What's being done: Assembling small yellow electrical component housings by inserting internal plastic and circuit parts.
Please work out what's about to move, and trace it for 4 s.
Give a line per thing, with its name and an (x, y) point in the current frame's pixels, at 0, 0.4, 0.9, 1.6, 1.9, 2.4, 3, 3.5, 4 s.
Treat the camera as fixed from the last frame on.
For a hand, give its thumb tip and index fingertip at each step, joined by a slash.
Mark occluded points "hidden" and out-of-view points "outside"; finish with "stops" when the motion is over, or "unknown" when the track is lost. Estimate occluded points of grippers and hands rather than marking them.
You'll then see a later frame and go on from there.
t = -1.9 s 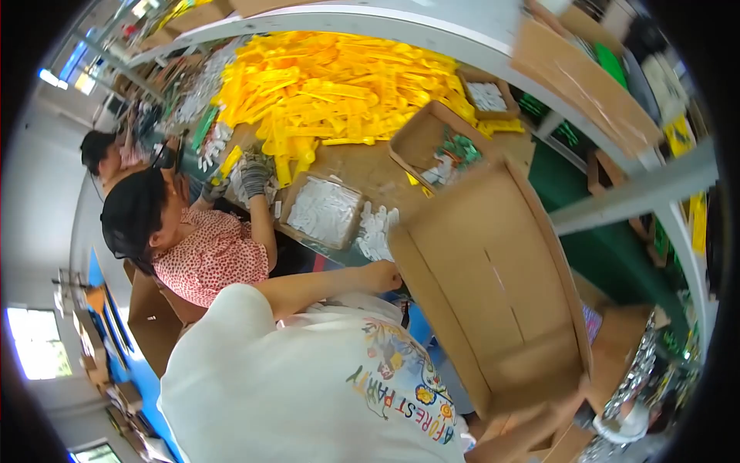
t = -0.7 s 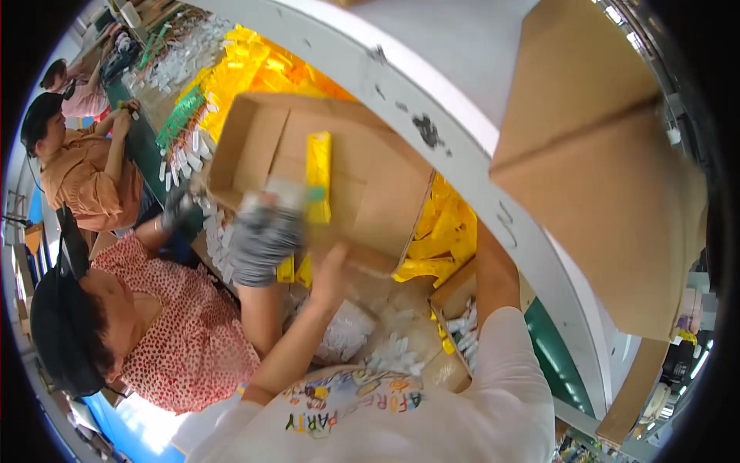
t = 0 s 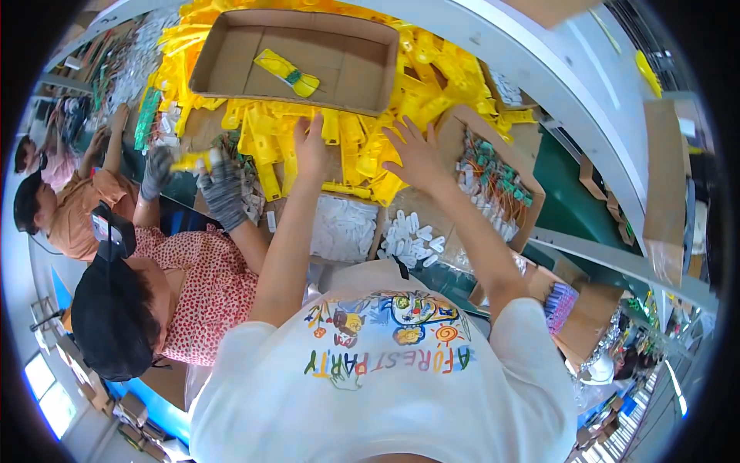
cardboard tray of wired circuit boards: (486, 179) (481, 173) (477, 154) stops
yellow plastic housing: hidden hidden (368, 159) (372, 225) (382, 233) (399, 225) (399, 214) (395, 210) (405, 186)
white oval plastic button: hidden hidden hidden hidden hidden (409, 247) (411, 225) (384, 218) (400, 220)
green circuit board with wires: hidden hidden hidden hidden hidden hidden hidden (464, 134) (440, 223)
left hand: (319, 118)/(307, 119) (373, 204)/(369, 188) (374, 183)/(354, 164) (393, 241)/(376, 219) (391, 235)/(388, 235) (395, 225)/(402, 224) (399, 216)/(406, 220) (382, 203)/(407, 205) (433, 233)/(420, 210)
right hand: (388, 157)/(390, 130) (470, 221)/(472, 211) (470, 183)/(473, 172) (389, 259)/(381, 248) (436, 235)/(438, 230) (407, 245)/(406, 247) (411, 230)/(414, 239) (464, 132)/(465, 125) (446, 230)/(443, 215)

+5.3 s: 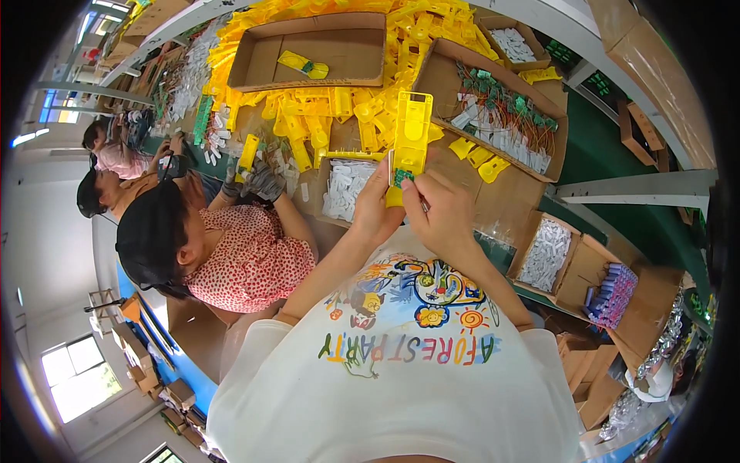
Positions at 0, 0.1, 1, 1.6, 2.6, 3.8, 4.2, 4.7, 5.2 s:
yellow plastic housing: (409, 145) (411, 145) (419, 140) (403, 143) (419, 149) (425, 160) (388, 146) (396, 136) (409, 151)
white oval plastic button: (391, 168) (392, 168) (388, 166) (386, 164) (395, 175) hidden (378, 158) (393, 172) (407, 188)
green circuit board with wires: (402, 177) (403, 176) (431, 143) (419, 167) (413, 179) (417, 178) (389, 164) (401, 173) (380, 120)
left hand: (385, 160)/(414, 145) (382, 159)/(411, 145) (407, 172)/(405, 147) (383, 154)/(408, 138) (404, 175)/(408, 154) (401, 164)/(430, 159) (375, 154)/(398, 146) (414, 176)/(413, 161) (420, 193)/(414, 172)
right hand: (408, 184)/(419, 196) (406, 185)/(417, 198) (418, 165)/(420, 171) (428, 172)/(435, 180) (415, 190)/(420, 204) (423, 183)/(415, 185) (451, 190)/(440, 177) (447, 128)/(433, 113) (431, 93)/(435, 98)

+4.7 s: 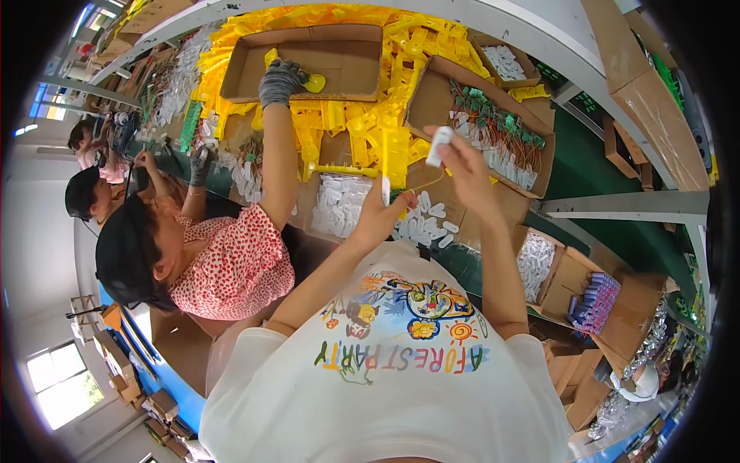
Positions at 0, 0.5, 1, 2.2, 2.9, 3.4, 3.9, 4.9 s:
yellow plastic housing: (394, 156) (409, 175) (356, 79) (379, 68) stops
yellow plastic housing: hidden hidden hidden (396, 186) (419, 197) (422, 203) (418, 198) (396, 191)
white oval plastic button: (386, 190) (400, 205) (351, 100) hidden hidden hidden hidden hidden
white oval plastic button: hidden hidden hidden hidden (429, 218) (430, 229) (424, 213) (387, 196)
green circuit board with wires: (398, 193) (377, 140) (361, 100) (379, 69) stops
left hand: (408, 194)/(406, 179) (413, 211)/(407, 190) (377, 114)/(364, 104) (406, 210)/(398, 194) (420, 209)/(424, 213) (424, 209)/(430, 217) (410, 200)/(428, 214) (386, 182)/(411, 191)
right hand: (443, 149)/(430, 133) (430, 114)/(432, 118) (425, 172)/(414, 180) (441, 200)/(441, 198) (424, 224)/(428, 222) (428, 224)/(428, 217) (426, 208)/(427, 217) (479, 135)/(487, 123)

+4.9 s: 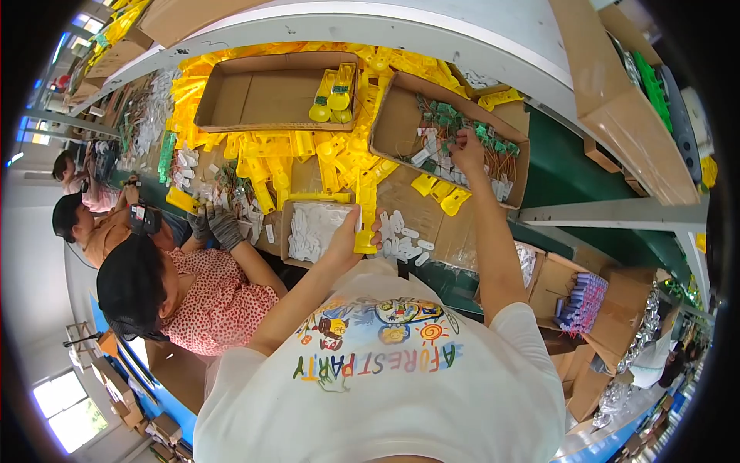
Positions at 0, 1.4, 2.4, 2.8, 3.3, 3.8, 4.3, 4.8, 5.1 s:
yellow plastic housing: (367, 214) (333, 171) (403, 203) (399, 204) (405, 211) (402, 205) (378, 203) (388, 202) (391, 204)
white oval plastic button: (358, 220) (325, 202) (382, 224) (379, 223) (382, 224) (381, 221) (380, 216) (393, 221) (399, 224)
green circuit board with wires: (458, 138) (376, 210) (390, 237) (388, 239) (393, 247) (399, 237) (480, 216) (414, 210) (418, 211)
left hand: (356, 206)/(382, 213) (351, 194)/(348, 174) (379, 212)/(405, 196) (373, 215)/(393, 197) (392, 238)/(398, 206) (385, 225)/(396, 198) (375, 216)/(384, 196) (389, 230)/(387, 194) (382, 223)/(383, 191)
right hand: (452, 146)/(460, 133) (385, 221)/(392, 231) (397, 243)/(405, 249) (398, 242)/(408, 255) (400, 250)/(413, 261) (402, 240)/(400, 230) (475, 221)/(463, 230) (400, 229)/(401, 223) (403, 230)/(401, 228)

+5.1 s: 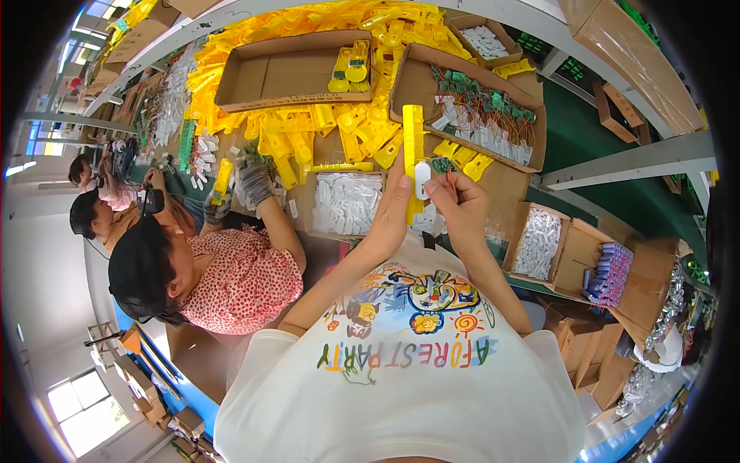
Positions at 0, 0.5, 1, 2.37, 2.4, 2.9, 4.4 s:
yellow plastic housing: (413, 160) (412, 162) (406, 155) (419, 163) (419, 162) (417, 162) (396, 160)
white oval plastic button: (422, 179) (418, 182) (394, 172) (400, 180) (400, 180) hidden (381, 175)
green circuit board with wires: (441, 166) (434, 165) (433, 170) (409, 194) (409, 193) (416, 191) (396, 183)
left hand: (405, 177)/(404, 150) (399, 181)/(400, 151) (385, 166)/(409, 151) (391, 174)/(403, 153) (392, 175)/(403, 154) (407, 186)/(409, 156) (376, 166)/(404, 164)
right hand: (427, 185)/(425, 184) (422, 187)/(424, 188) (438, 177)/(438, 194) (415, 196)/(424, 209) (415, 196)/(424, 209) (413, 200)/(418, 194) (491, 157)/(481, 141)

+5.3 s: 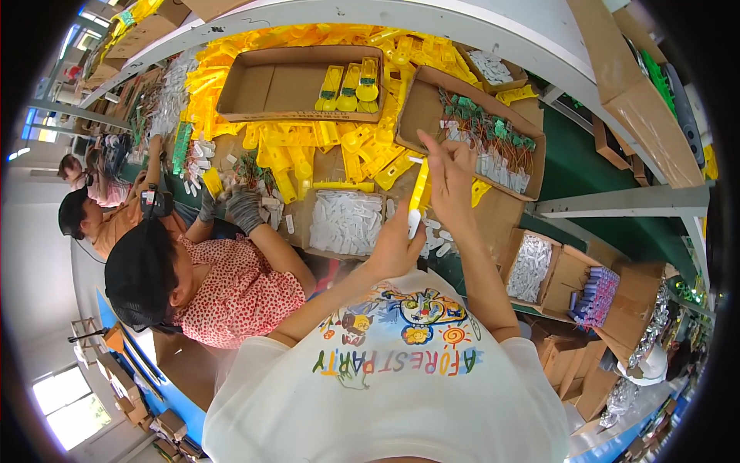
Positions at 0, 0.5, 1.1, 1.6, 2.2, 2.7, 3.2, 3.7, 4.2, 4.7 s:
yellow plastic housing: (420, 191) (370, 132) (316, 87) stops
yellow plastic housing: hidden hidden hidden hidden (392, 201) (401, 208) (395, 196) (410, 200) (403, 188) (390, 187)
white oval plastic button: (414, 222) (358, 156) hidden hidden hidden hidden hidden hidden hidden hidden
white oval plastic button: hidden hidden hidden hidden (449, 204) (435, 187) (441, 185) (418, 215) (413, 215) (398, 218)
green circuit board with wires: hidden hidden (510, 124) (479, 227) hidden hidden hidden (439, 228) (444, 205) (433, 214)
left hand: (421, 228)/(413, 200) (372, 164)/(367, 148) (386, 169)/(386, 161) (359, 163)/(354, 153) (399, 212)/(403, 209) (405, 209)/(409, 179) (393, 182)/(406, 180) (407, 193)/(417, 183) (425, 207)/(412, 181) (426, 222)/(413, 183)
right hand: (433, 158)/(427, 141) (438, 113)/(425, 130) (516, 124)/(516, 123) (473, 227)/(476, 221) (449, 214)/(451, 216) (432, 198)/(439, 200) (438, 197)/(437, 196) (413, 232)/(415, 230) (467, 187)/(429, 177) (455, 198)/(422, 208)

